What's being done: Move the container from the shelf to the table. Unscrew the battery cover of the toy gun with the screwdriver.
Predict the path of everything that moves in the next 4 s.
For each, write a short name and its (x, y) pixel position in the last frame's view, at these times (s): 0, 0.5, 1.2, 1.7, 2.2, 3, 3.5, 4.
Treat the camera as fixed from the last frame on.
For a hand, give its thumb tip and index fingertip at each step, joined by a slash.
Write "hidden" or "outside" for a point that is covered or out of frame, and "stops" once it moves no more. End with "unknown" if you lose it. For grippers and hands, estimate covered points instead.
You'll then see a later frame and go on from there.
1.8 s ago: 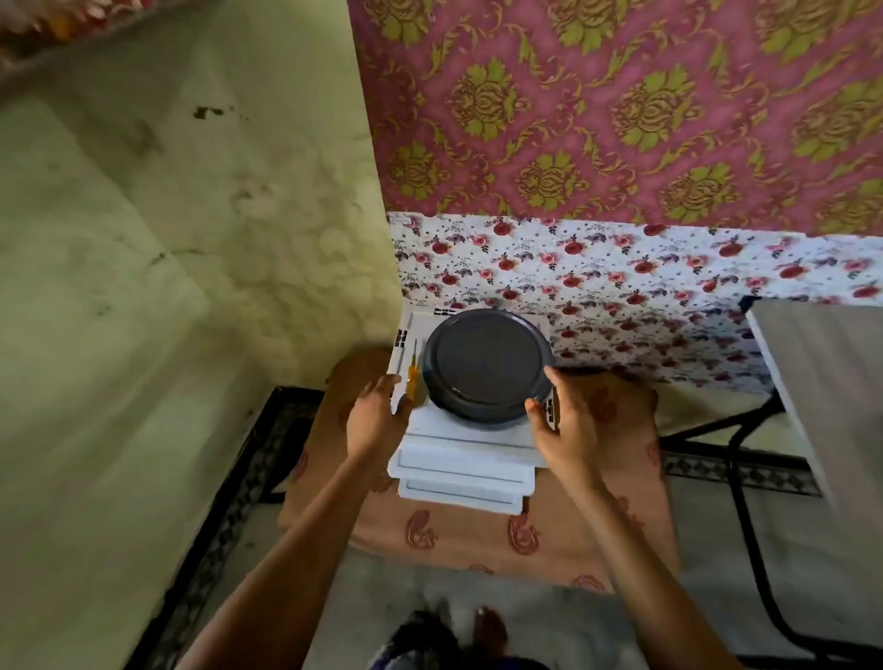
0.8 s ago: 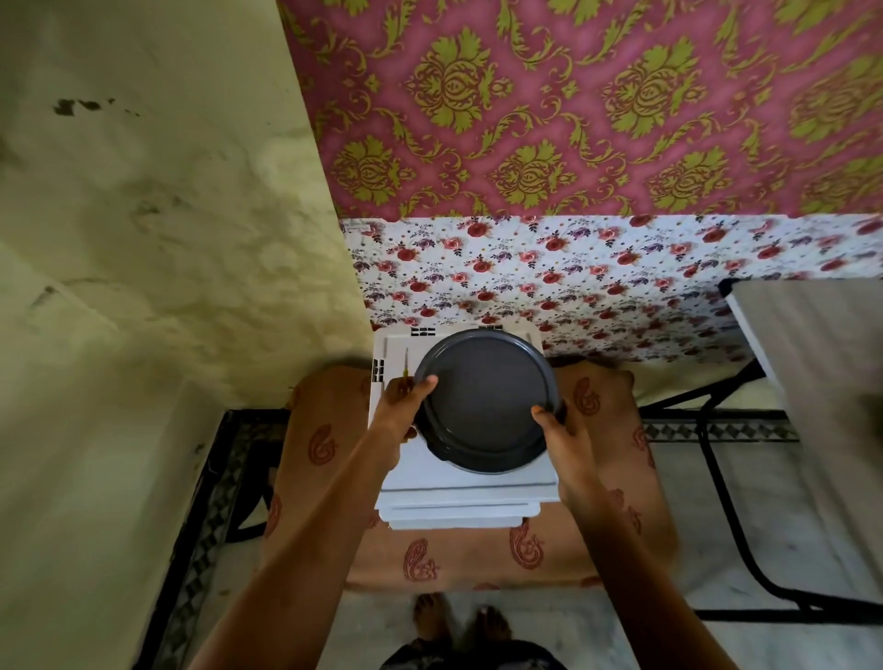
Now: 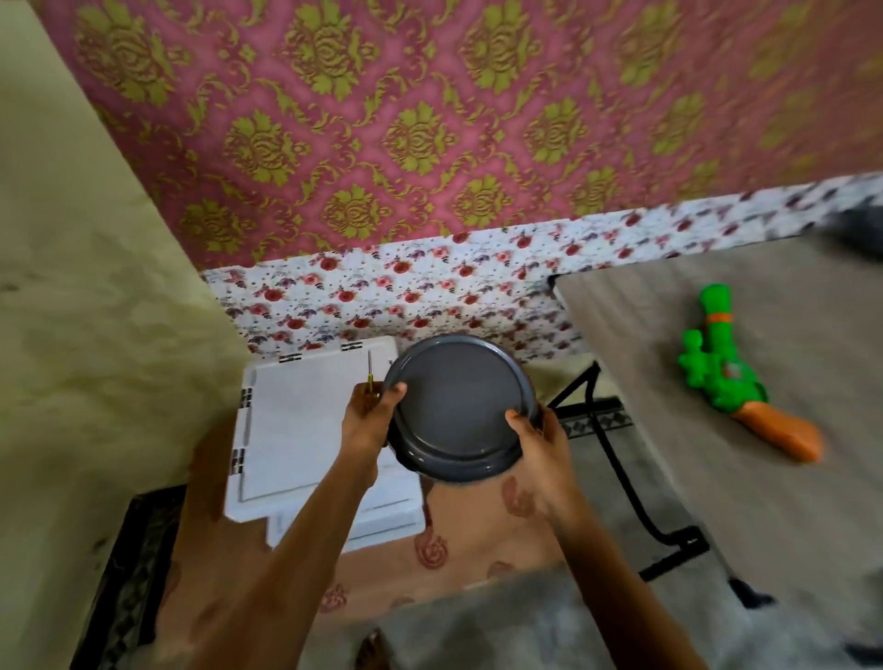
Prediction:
large dark grey lidded container: (461, 406) (732, 454) (792, 365) (804, 321) outside (840, 247) (849, 256) (849, 256)
yellow-handled screwdriver: (370, 381) (614, 422) (686, 339) (725, 310) (757, 278) (791, 244) (813, 287) outside
left hand: (399, 380)/(390, 388) (661, 421)/(631, 421) (726, 334)/(703, 339) (748, 308)/(742, 318) (867, 280)/(862, 287) (815, 240)/(800, 245) (816, 297)/(833, 288) outside
right hand: (503, 408)/(516, 391) (806, 456)/(798, 438) (864, 361)/(857, 354) (866, 320)/(852, 311) outside (882, 245)/(877, 242) outside outside

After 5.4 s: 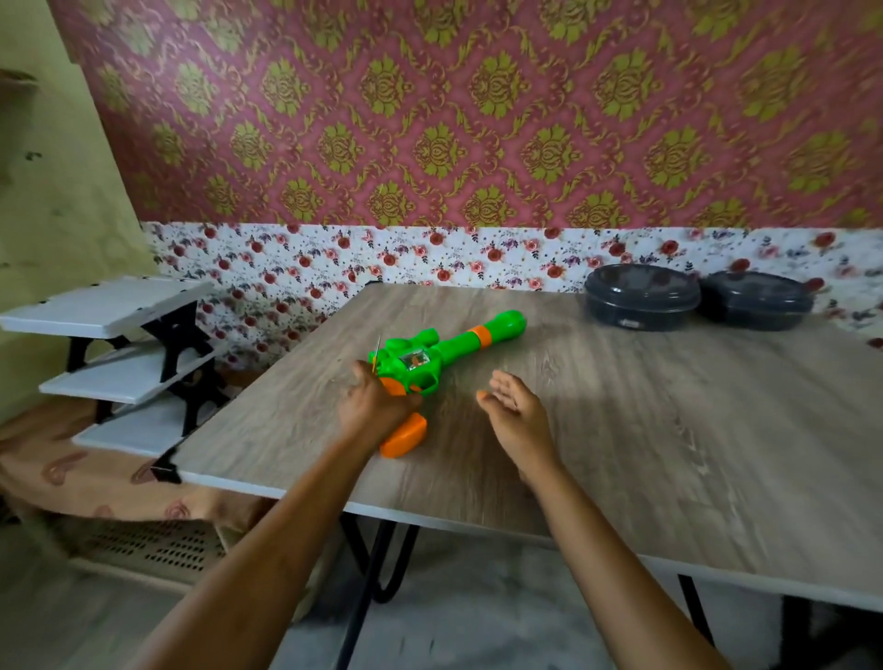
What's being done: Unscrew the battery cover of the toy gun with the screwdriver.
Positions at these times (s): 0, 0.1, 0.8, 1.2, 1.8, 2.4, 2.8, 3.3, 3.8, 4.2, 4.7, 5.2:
yellow-handled screwdriver: (375, 362) (380, 372) (524, 353) (527, 350) (516, 341) (520, 351) (509, 338) (538, 349) (536, 352) stops
green and orange toy gun: (421, 359) (431, 365) (583, 334) (589, 324) (588, 305) (592, 306) (603, 304) stops
left hand: (417, 392)/(372, 375) (423, 400)/(375, 380) (577, 405)/(531, 356) (556, 376)/(548, 345) (536, 361)/(536, 331) (549, 370)/(540, 350) (503, 348)/(495, 313) (538, 345)/(522, 307) (540, 346)/(526, 314) stops
right hand: (477, 393)/(489, 372) (482, 406)/(494, 385) (555, 362)/(560, 357) (568, 351)/(580, 341) (556, 372)/(559, 344) (551, 377)/(563, 345) (564, 370)/(563, 350) (567, 368)/(558, 363) stops

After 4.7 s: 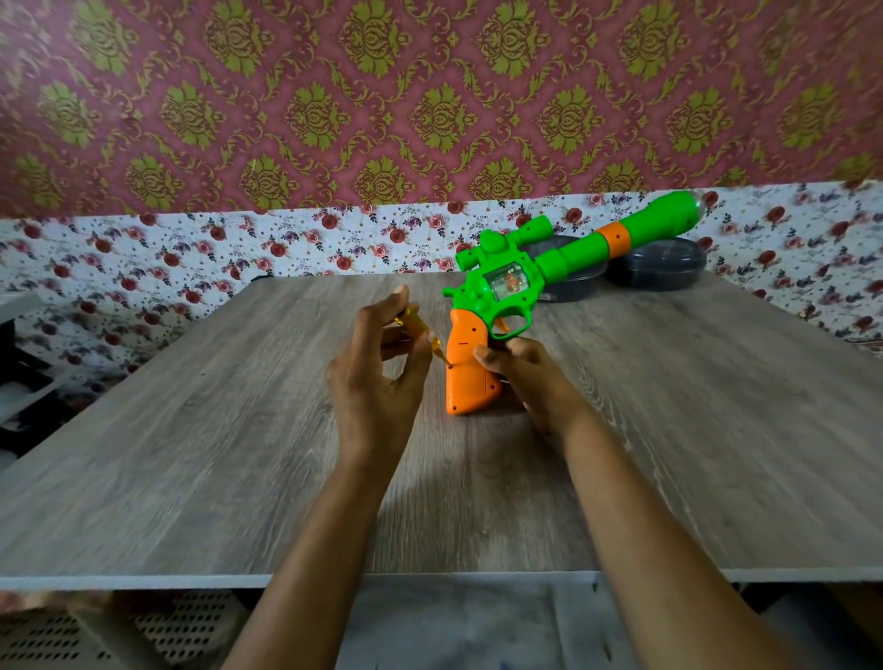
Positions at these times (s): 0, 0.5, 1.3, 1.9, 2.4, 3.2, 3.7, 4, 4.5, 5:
yellow-handled screwdriver: (424, 334) (426, 339) (431, 334) (431, 340) (445, 326) (440, 315) (448, 319) (440, 326) stops
green and orange toy gun: (510, 280) (509, 277) (508, 278) (508, 278) (515, 277) (512, 262) (504, 260) (502, 259) (506, 261) (509, 263)
left hand: (428, 330)/(402, 290) (422, 326)/(404, 294) (414, 324)/(410, 290) (419, 322)/(414, 296) (456, 287)/(438, 278) (439, 293)/(420, 275) (439, 301)/(433, 278) (444, 301)/(428, 291) (451, 305)/(442, 290) (459, 303)/(456, 291)
right hand: (472, 352)/(463, 345) (467, 350)/(467, 348) (471, 349)/(467, 342) (472, 350)/(467, 343) (470, 348)/(468, 343) (481, 337)/(477, 325) (473, 335)/(471, 319) stops

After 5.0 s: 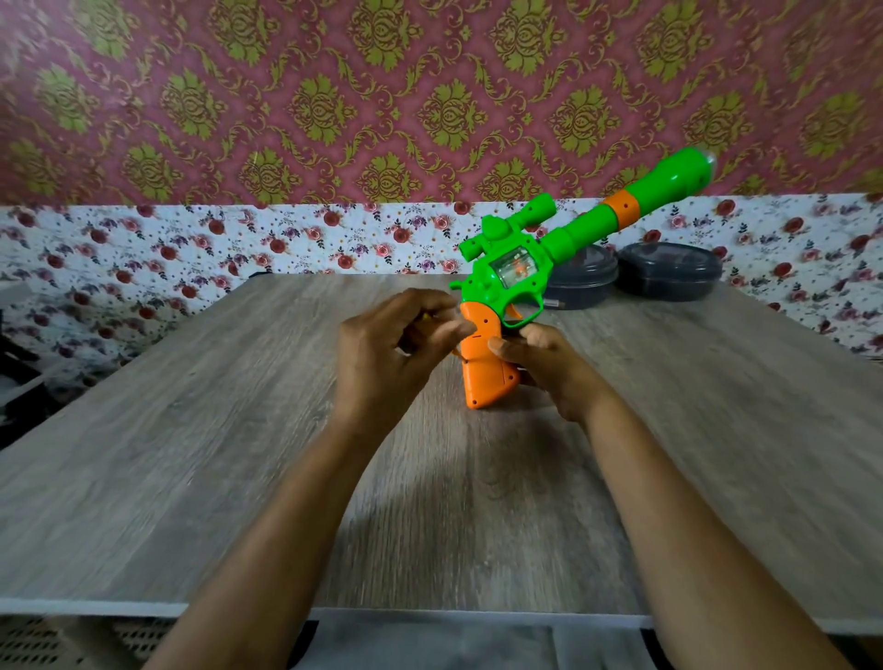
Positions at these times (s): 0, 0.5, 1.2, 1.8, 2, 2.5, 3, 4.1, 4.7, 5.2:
left hand: (466, 310)/(463, 296) (466, 315)/(442, 297) (451, 303)/(420, 293) (445, 303)/(449, 266) (464, 314)/(428, 301) (444, 308)/(450, 266) (452, 306)/(455, 280) (428, 297)/(446, 258) (450, 305)/(452, 276) (466, 315)/(425, 300)

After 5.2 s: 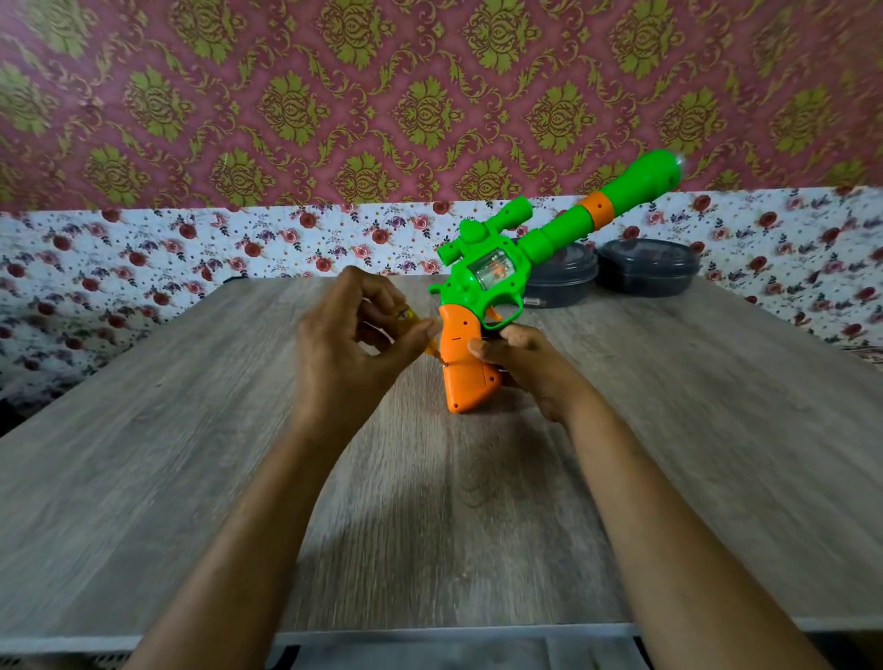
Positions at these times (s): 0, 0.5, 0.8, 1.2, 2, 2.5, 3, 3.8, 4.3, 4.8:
yellow-handled screwdriver: (422, 336) (418, 319) (418, 335) (421, 323) (420, 334) (420, 334) (412, 334) (422, 328) (423, 327) (420, 337)
left hand: (438, 319)/(395, 304) (399, 299)/(405, 253) (431, 312)/(388, 300) (410, 304)/(415, 259) (424, 307)/(423, 283) (436, 317)/(407, 299) (420, 307)/(411, 293) (431, 312)/(421, 267) (415, 306)/(422, 270) (436, 318)/(399, 308)

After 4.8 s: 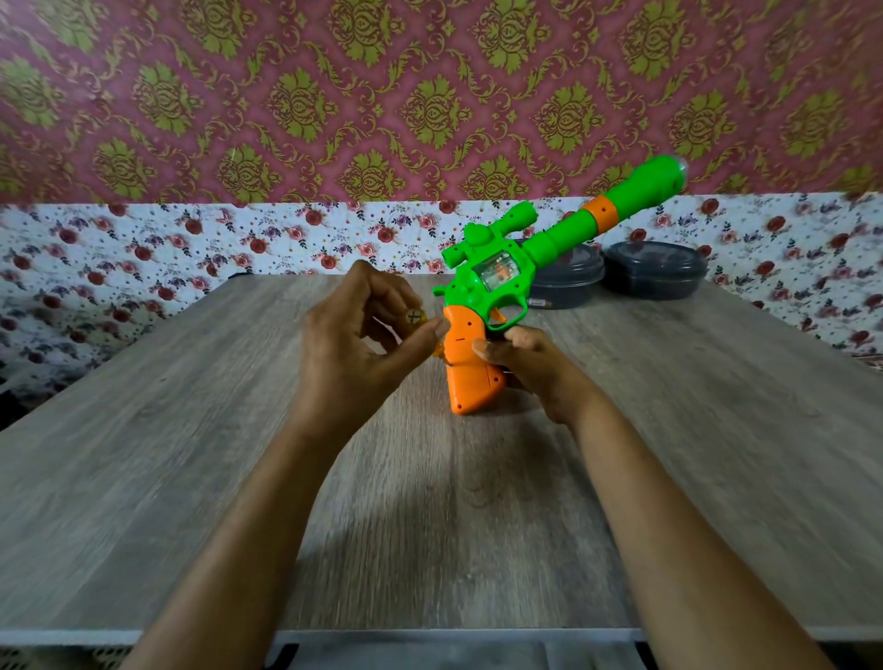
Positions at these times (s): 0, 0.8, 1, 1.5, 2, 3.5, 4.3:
yellow-handled screwdriver: (428, 334) (431, 331) (426, 336) (427, 327) (424, 336) (432, 327) (332, 365)
left hand: (444, 316)/(407, 306) (443, 317)/(412, 298) (438, 315)/(398, 292) (414, 300)/(417, 276) (437, 305)/(401, 285) (422, 308)/(438, 265) (316, 269)/(319, 291)

